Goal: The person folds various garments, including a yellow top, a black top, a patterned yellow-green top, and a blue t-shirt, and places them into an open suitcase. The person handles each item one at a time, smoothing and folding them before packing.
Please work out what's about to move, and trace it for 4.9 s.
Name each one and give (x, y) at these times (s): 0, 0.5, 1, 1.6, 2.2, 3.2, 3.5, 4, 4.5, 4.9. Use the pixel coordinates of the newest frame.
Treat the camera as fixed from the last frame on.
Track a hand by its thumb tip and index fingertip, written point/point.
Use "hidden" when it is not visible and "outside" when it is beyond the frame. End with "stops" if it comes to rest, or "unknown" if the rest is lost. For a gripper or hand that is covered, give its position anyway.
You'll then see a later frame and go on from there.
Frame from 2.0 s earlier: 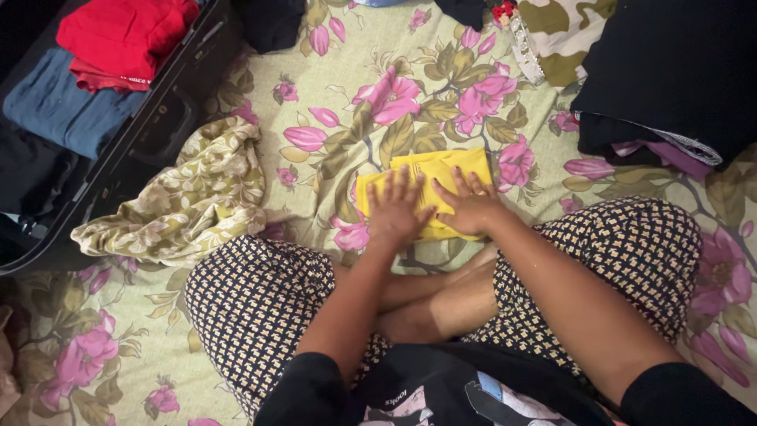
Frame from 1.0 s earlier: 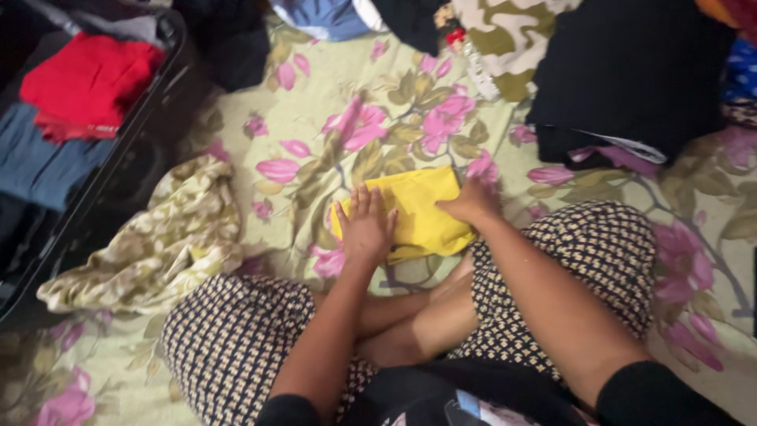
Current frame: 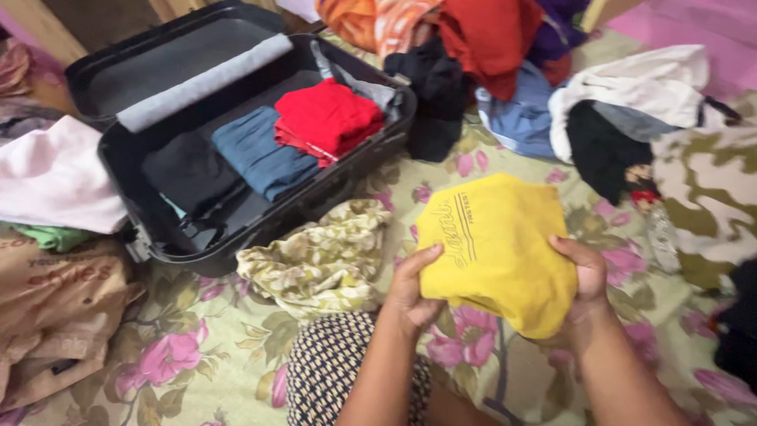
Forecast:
yellow top: (497, 251) (281, 176) (238, 193) (252, 218) stops
black top with grey trim: (739, 319) (739, 319) (739, 319) (739, 319) (739, 319) outside (698, 246) (472, 249) (487, 254) (487, 254)
folded purple garment: hidden hidden hidden hidden hidden outside outside (543, 270) (555, 257) (555, 257)
olive and cream patterned garment: (710, 201) (710, 201) (710, 201) (710, 201) (710, 201) (710, 201) outside (623, 246) (681, 270) (681, 270)
green small-print garment: hidden hidden hidden hidden hidden hidden outside (608, 320) (641, 322) (641, 322)
left hand: (437, 251)/(457, 240) (245, 195)/(253, 179) (256, 211)/(228, 195) (306, 187)/(288, 183) (753, 319)/(716, 296) outside (633, 265)/(624, 259) (443, 275)/(431, 266) (505, 300)/(489, 251) (511, 313)/(491, 263)
right hand: (556, 242)/(517, 227) (342, 186)/(332, 166) (289, 199)/(287, 184) (467, 254)/(465, 223) outside outside (675, 293)/(739, 255) (472, 314)/(491, 261) (525, 320)/(532, 276) (553, 294)/(553, 278)

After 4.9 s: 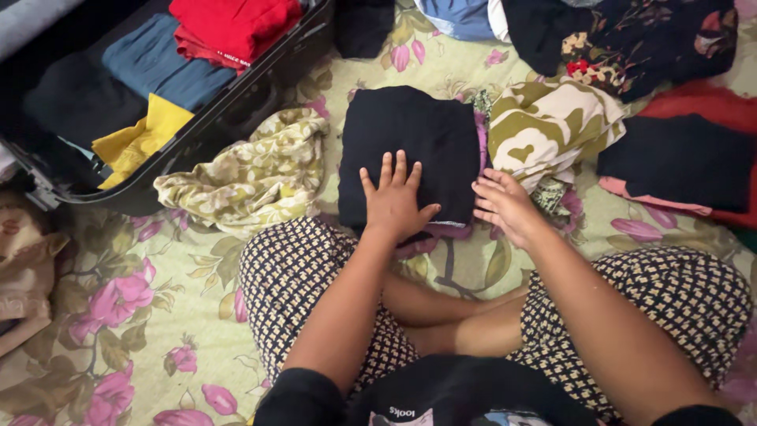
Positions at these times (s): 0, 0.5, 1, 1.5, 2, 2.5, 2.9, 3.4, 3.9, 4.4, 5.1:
black top with grey trim: (409, 154) (404, 156) (400, 153) (389, 132) (416, 159) (414, 162) (444, 153) (469, 157) (470, 217) (435, 139) (112, 6)
left hand: (436, 208)/(416, 161) (459, 234)/(439, 165) (432, 201)/(431, 156) (381, 150)/(377, 137) (440, 231)/(459, 186) (453, 206)/(445, 168) (349, 144)/(360, 141) (381, 160)/(417, 156) (370, 218)/(392, 166) (329, 90)/(366, 92) (104, 130)/(95, 121)
right hand: (479, 186)/(484, 173) (463, 187)/(463, 179) (475, 176)/(463, 157) (471, 181)/(453, 174) (487, 171)/(460, 172) (456, 176)/(435, 182) (479, 153)/(458, 156) (534, 154)/(508, 144) (563, 157)/(538, 148) (561, 119)/(533, 125) outside

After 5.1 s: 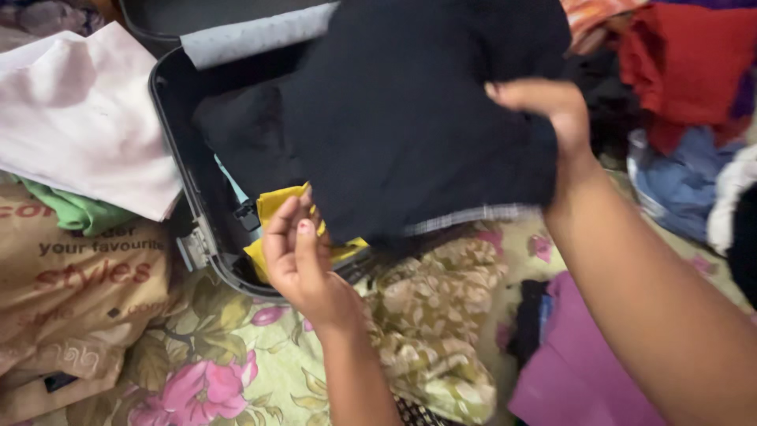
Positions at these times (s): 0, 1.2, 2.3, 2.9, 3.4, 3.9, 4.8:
black top with grey trim: (426, 118) (393, 169) stops
yellow-green floral garment: (432, 325) (400, 330) outside outside (629, 422) outside (722, 347)
left hand: (302, 223)/(292, 201) (513, 293)/(498, 268) outside outside/(583, 391) (502, 390)/(491, 349) (540, 396)/(545, 342) (667, 389)/(678, 362)
right hand: (511, 97)/(486, 102) (587, 399)/(583, 370) outside outside outside outside outside

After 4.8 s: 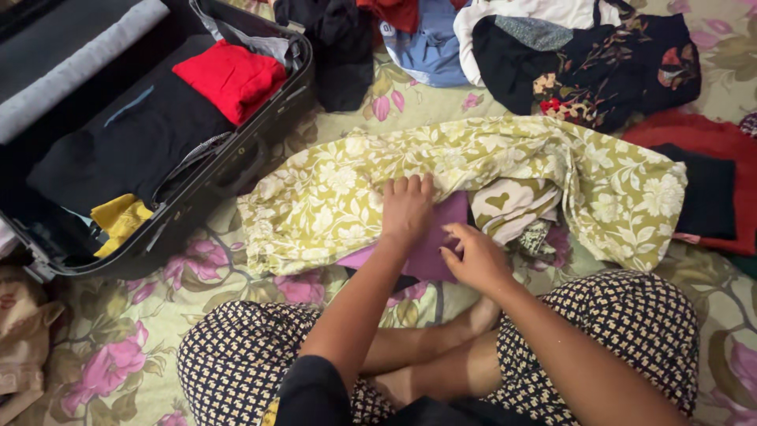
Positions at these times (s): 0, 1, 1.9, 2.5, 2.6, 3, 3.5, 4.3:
yellow-green floral garment: (450, 160) (602, 172) (463, 225) (413, 230) (417, 235) (470, 184) (415, 248) (388, 282)
left hand: (427, 203)/(425, 182) (414, 119)/(408, 76) (289, 89)/(312, 83) (191, 109)/(205, 93) (179, 91)/(179, 74) unknown
right hand: (442, 251)/(444, 227) (589, 84)/(557, 59) (662, 95)/(595, 79) (618, 101)/outside (672, 65)/outside outside (667, 19)/outside (591, 331)/(559, 312)

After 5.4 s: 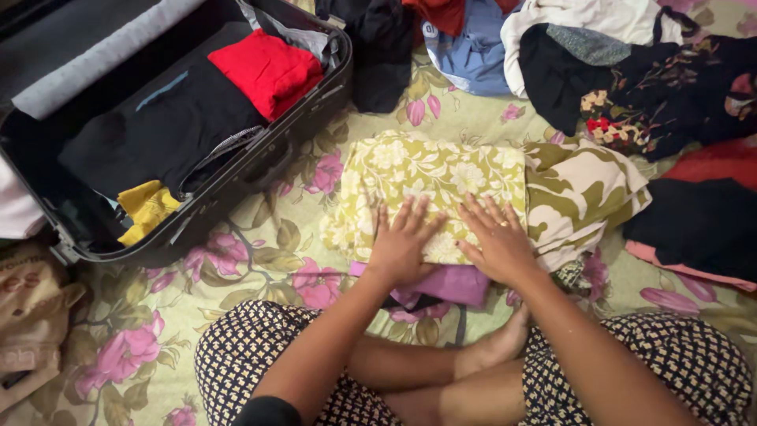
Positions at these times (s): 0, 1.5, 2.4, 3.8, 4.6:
yellow-green floral garment: (428, 195) (479, 272) (435, 248) (208, 156) (194, 148)
left hand: (435, 269)/(444, 211) (421, 273)/(426, 253) (345, 259)/(346, 237) (256, 198)/(240, 173) (227, 171)/(228, 163)
right hand: (460, 242)/(461, 205) (532, 243)/(491, 225) (550, 245)/(518, 231) (261, 170)/(264, 164) (356, 209)/(352, 174)

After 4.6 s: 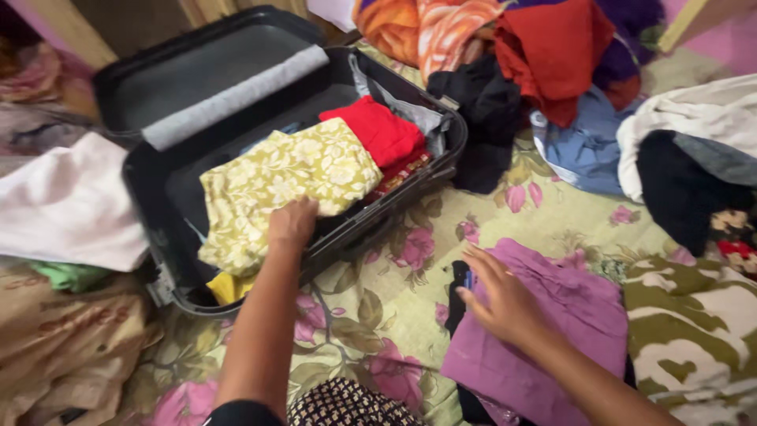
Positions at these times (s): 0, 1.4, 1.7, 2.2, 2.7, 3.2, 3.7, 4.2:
yellow-green floral garment: (284, 187) (545, 387) (514, 381) (513, 381) (524, 390) (531, 391) (492, 377) (568, 383)
left hand: (311, 215)/(312, 206) (484, 425)/(489, 384) (479, 425)/(478, 382) (466, 410)/(476, 378) (447, 394)/(461, 370) (456, 401)/(469, 377) (471, 405)/(471, 370) outside
right hand: (461, 294)/(462, 254) outside/(572, 405) (663, 418)/(640, 391) (630, 400)/(653, 381) (653, 419)/(663, 365) (663, 402)/(676, 355) outside/(574, 425) (632, 382)/(585, 364)

